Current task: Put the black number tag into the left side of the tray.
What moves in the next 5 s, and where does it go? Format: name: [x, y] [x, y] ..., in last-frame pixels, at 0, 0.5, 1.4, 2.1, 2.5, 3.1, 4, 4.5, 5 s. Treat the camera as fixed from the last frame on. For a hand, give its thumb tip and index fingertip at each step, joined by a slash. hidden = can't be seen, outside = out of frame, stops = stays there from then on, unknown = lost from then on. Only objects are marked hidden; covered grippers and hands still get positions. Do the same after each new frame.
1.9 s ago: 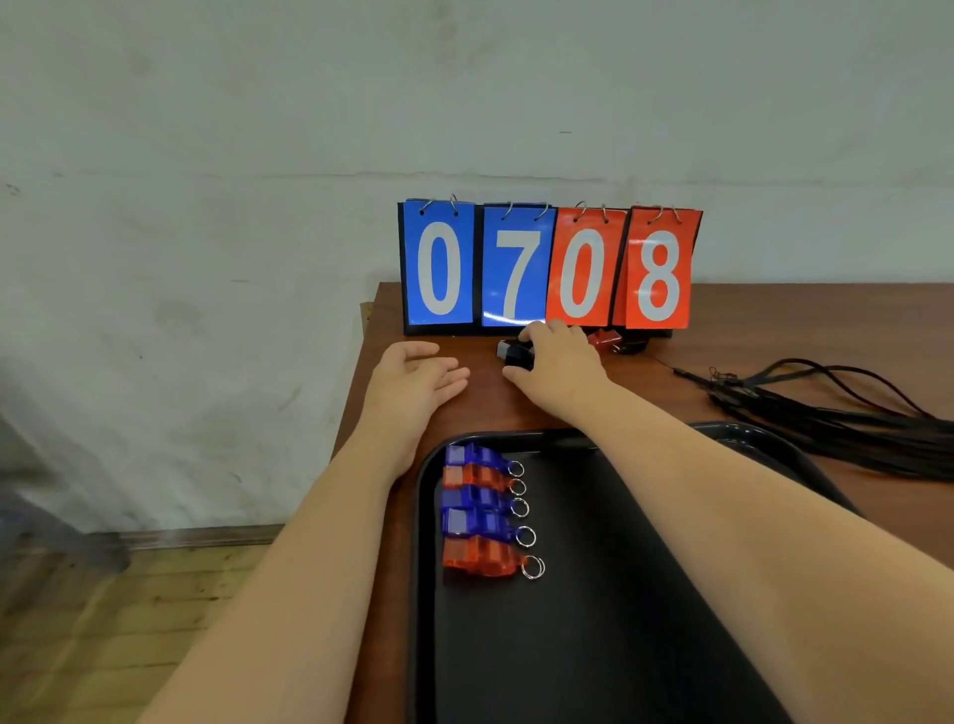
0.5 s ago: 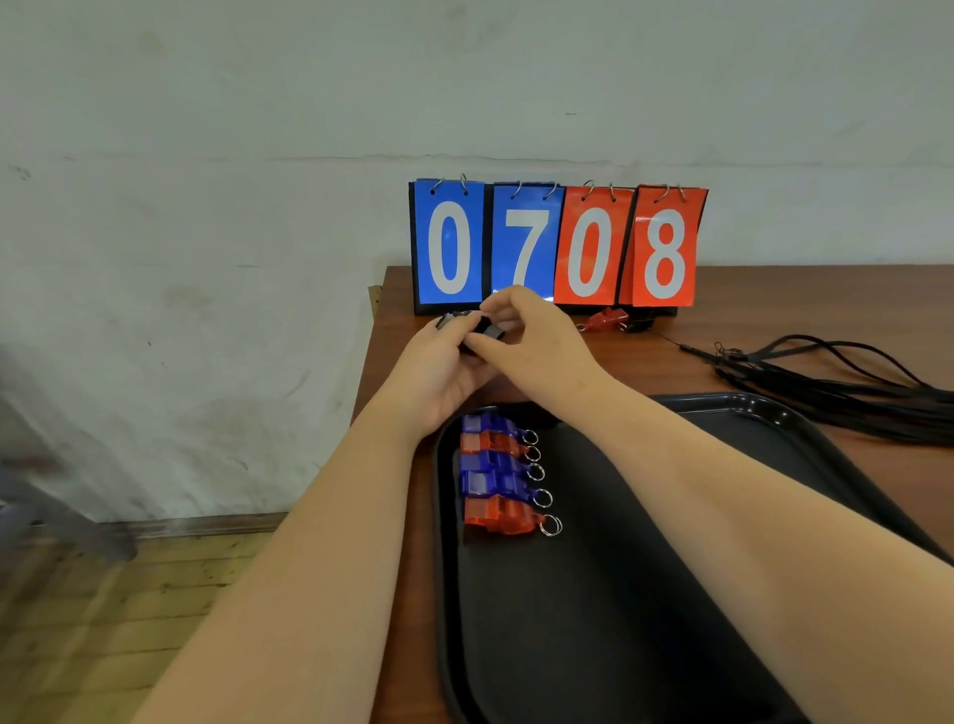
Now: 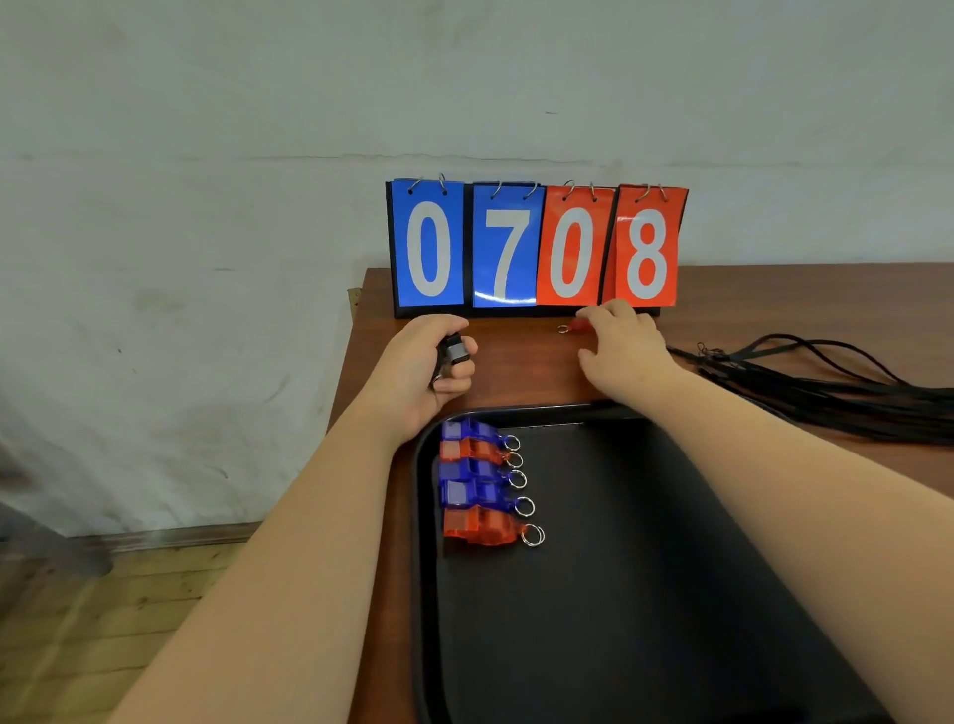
black whistle-shaped tag: [622, 320] [622, 320] [622, 320] [583, 347] [562, 361] [558, 332] [497, 482] [490, 537] [481, 572]
red whistle-shaped tag: [581, 324] [575, 346] hidden [461, 362] [458, 360] [422, 361] [384, 487] [374, 472] [374, 471]
black tag with grey tip: [453, 351] [455, 351] hidden [437, 333] [431, 330] [385, 329] [345, 481] [339, 466] [338, 463]
left hand: [469, 325]/[462, 331] [469, 328]/[464, 332] [449, 289]/[476, 312] [480, 323]/[467, 322] [476, 320]/[460, 315] [432, 316]/[398, 302] [410, 455]/[364, 432] [395, 447]/[353, 426] [395, 444]/[351, 428]
right hand: [578, 347]/[581, 308] [557, 350]/[568, 338] [438, 332]/[444, 318] [525, 349]/[533, 316] [557, 368]/[545, 350] [558, 346]/[537, 313] [496, 483]/[490, 456] [486, 560]/[492, 502] [485, 591]/[495, 540]

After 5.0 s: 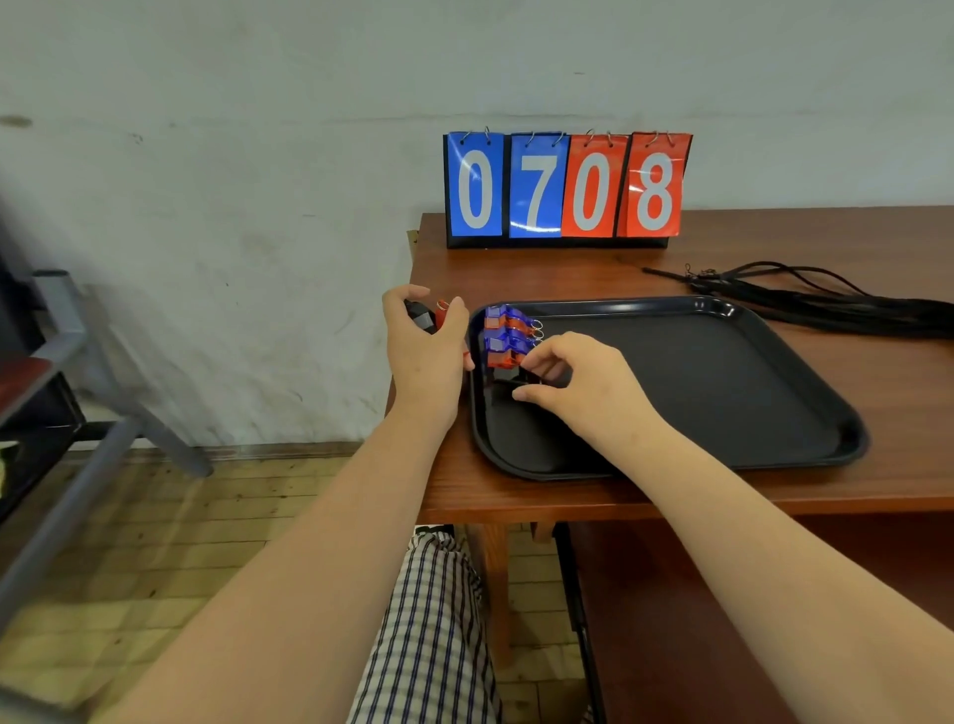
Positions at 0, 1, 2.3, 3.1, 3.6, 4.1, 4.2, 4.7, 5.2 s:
red whistle-shaped tag: [444, 316] [441, 311] [486, 340] [511, 349] [511, 395] stops
black tag with grey tip: [420, 315] [417, 314] [437, 322] [448, 327] [451, 331] [453, 332] [455, 332] [466, 346] [578, 422]
left hand: [457, 304]/[428, 293] [459, 288]/[428, 288] [431, 273]/[456, 295] [427, 277]/[449, 294] [428, 277]/[450, 297] [432, 277]/[452, 295] [433, 277]/[453, 295] [446, 319]/[448, 324] [547, 379]/[566, 402]
right hand: [514, 391]/[521, 363] [518, 377]/[524, 363] [481, 349]/[488, 313] [536, 351]/[533, 338] [525, 391]/[526, 376] [523, 396]/[527, 378] [524, 396]/[528, 381] [549, 378]/[558, 340] [549, 434]/[557, 390]

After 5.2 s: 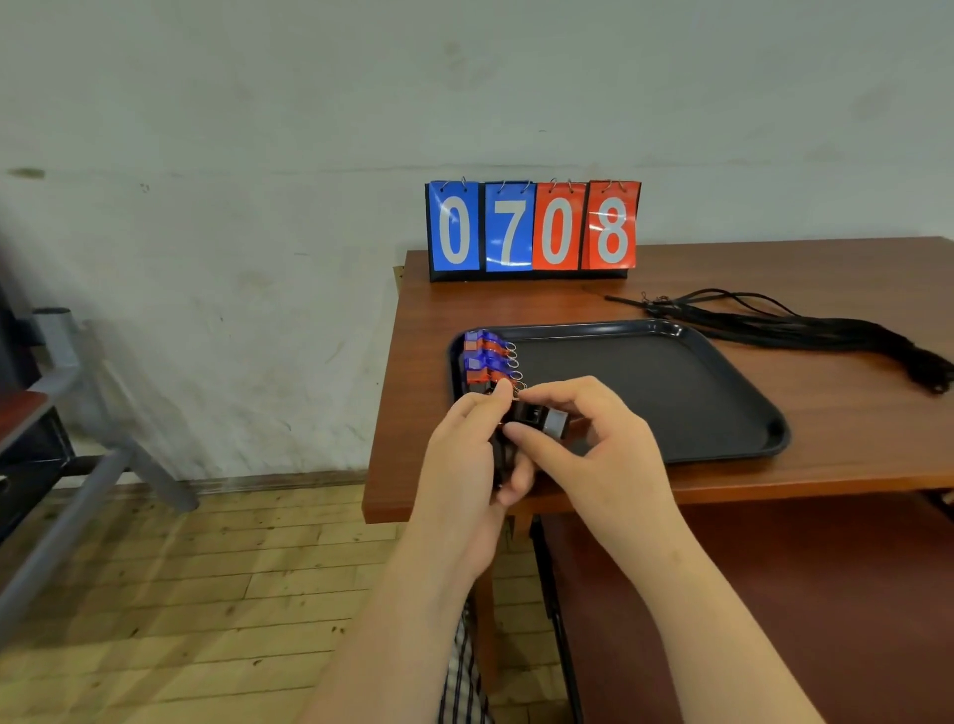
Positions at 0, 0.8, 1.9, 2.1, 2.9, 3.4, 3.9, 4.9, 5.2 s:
black tag with grey tip: [538, 418] [517, 375] [487, 417] stops
black tag with grey tip: [499, 455] [405, 407] [414, 417] [415, 419] [501, 404] [524, 395] [495, 440] stops
left hand: [511, 383]/[529, 403] [426, 371]/[433, 392] [405, 363]/[420, 382] [404, 376]/[422, 382] [494, 381]/[531, 373] [486, 370]/[503, 358] [451, 405]/[450, 379] stops
right hand: [515, 428]/[520, 392] [510, 390]/[513, 358] [500, 428]/[503, 404] [501, 426]/[503, 404] [489, 429]/[500, 391] [534, 406]/[535, 388] [503, 448]/[511, 424] [505, 441]/[509, 426] [506, 439]/[505, 422]

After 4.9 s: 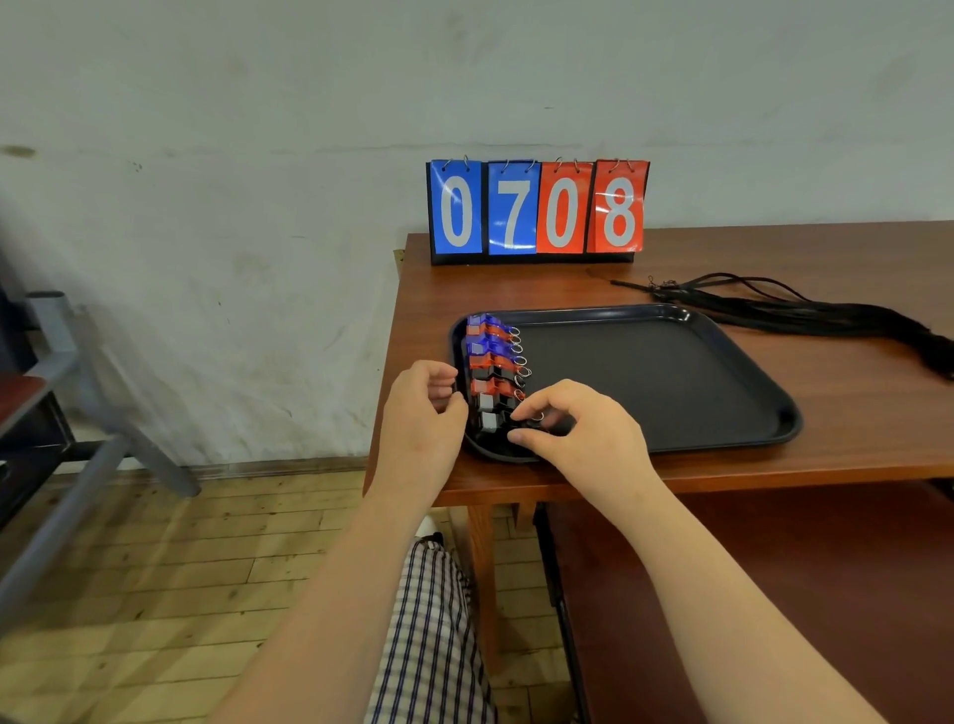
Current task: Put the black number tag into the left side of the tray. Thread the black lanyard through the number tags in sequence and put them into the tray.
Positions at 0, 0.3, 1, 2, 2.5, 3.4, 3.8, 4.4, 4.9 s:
black lanyard: hidden hidden hidden hidden [744, 323] [703, 273] [662, 299] [646, 324] [645, 325]
left hand: [456, 390]/[455, 366] [454, 390]/[459, 367] [455, 388]/[457, 372] [659, 281]/[671, 279] [664, 290]/[664, 289] [614, 225]/[624, 226] [514, 287]/[525, 281] [510, 310]/[517, 313] [516, 313]/[514, 319]
right hand: [510, 428]/[514, 413] [511, 426]/[510, 409] [527, 418]/[530, 401] [706, 299]/[701, 292] [699, 309]/[697, 304] [734, 271]/[722, 259] [717, 285]/[709, 280] [694, 307]/[700, 308] [694, 308]/[694, 307]

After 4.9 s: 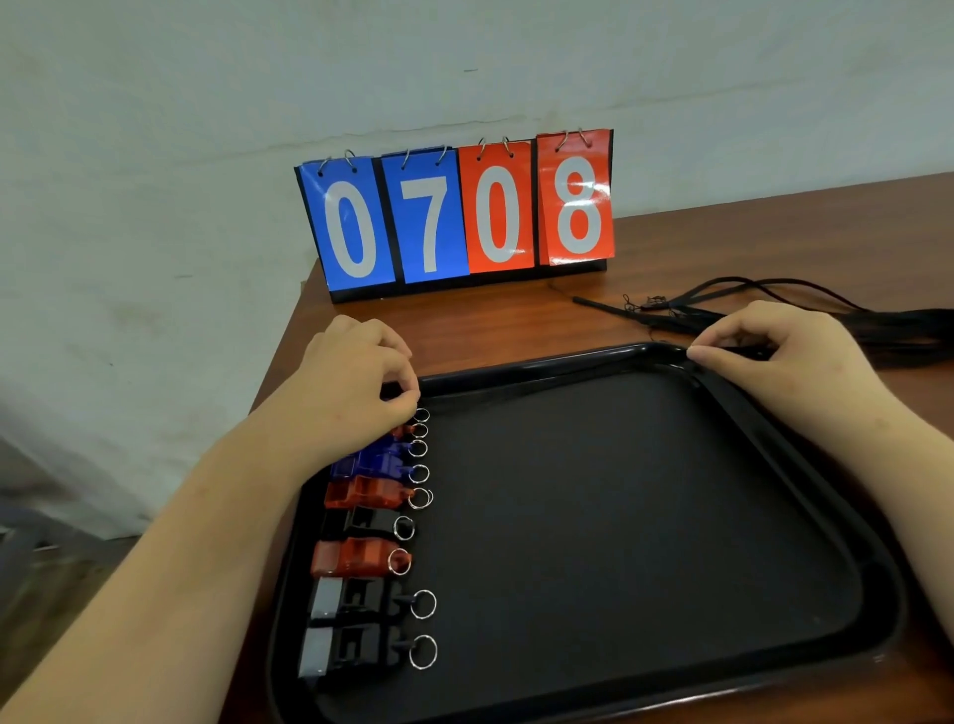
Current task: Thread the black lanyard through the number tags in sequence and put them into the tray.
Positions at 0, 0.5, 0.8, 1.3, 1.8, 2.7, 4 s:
black lanyard: hidden hidden hidden [735, 318] [782, 299] [661, 345] [644, 385]
left hand: [420, 386]/[420, 394] [477, 351]/[478, 357] [634, 302]/[628, 310] [720, 308]/[717, 297] [669, 251]/[655, 254] [407, 363]/[423, 373] [415, 399]/[427, 411]
right hand: [693, 353]/[693, 351] [754, 317]/[747, 319] [730, 355]/[732, 357] [760, 301]/[753, 310] [767, 286]/[764, 284] [711, 334]/[706, 334] [708, 343]/[721, 357]

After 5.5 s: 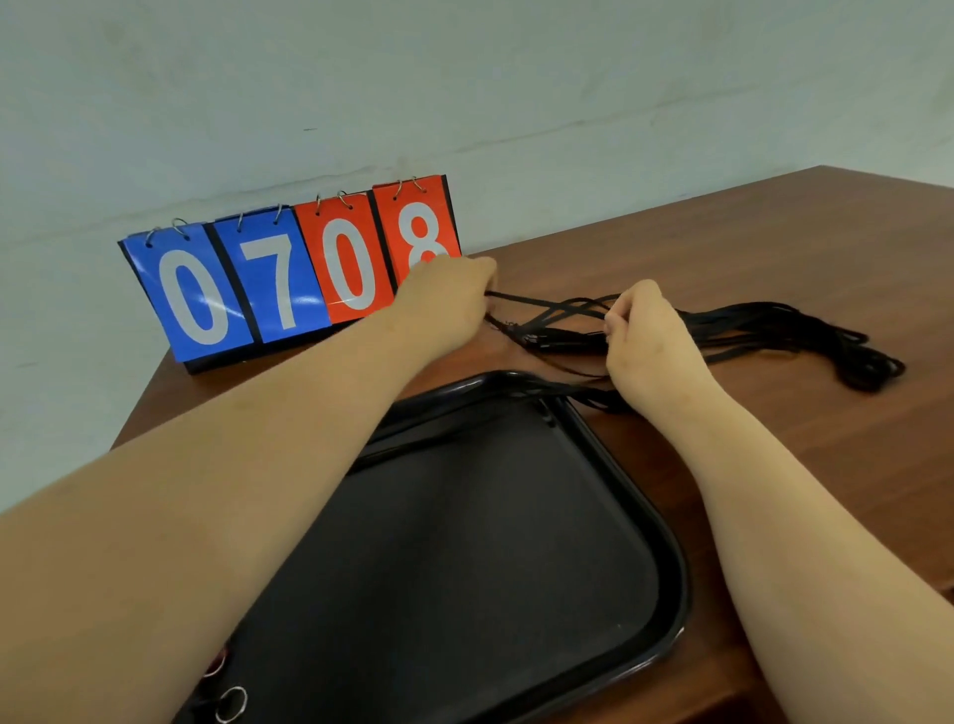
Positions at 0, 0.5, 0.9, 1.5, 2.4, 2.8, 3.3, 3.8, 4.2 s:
black lanyard: [596, 312] [584, 284] [567, 268] [499, 376] [500, 435] [506, 440] stops
black lanyard: hidden hidden hidden hidden hidden hidden hidden [580, 340] [607, 305]
left hand: [479, 291]/[480, 292] [551, 204]/[553, 211] [437, 159]/[461, 154] [251, 437]/[250, 440] [264, 508]/[261, 515] [273, 487]/[271, 494] [444, 355]/[443, 362] [520, 352]/[511, 352] [550, 257]/[550, 251]
right hand: [613, 314]/[611, 318] [555, 324]/[596, 254] [579, 283]/[571, 273] [519, 357]/[510, 358] [531, 387]/[516, 390] [531, 361]/[532, 370] [581, 351]/[580, 332] [588, 340]/[586, 317] [596, 316]/[597, 272]

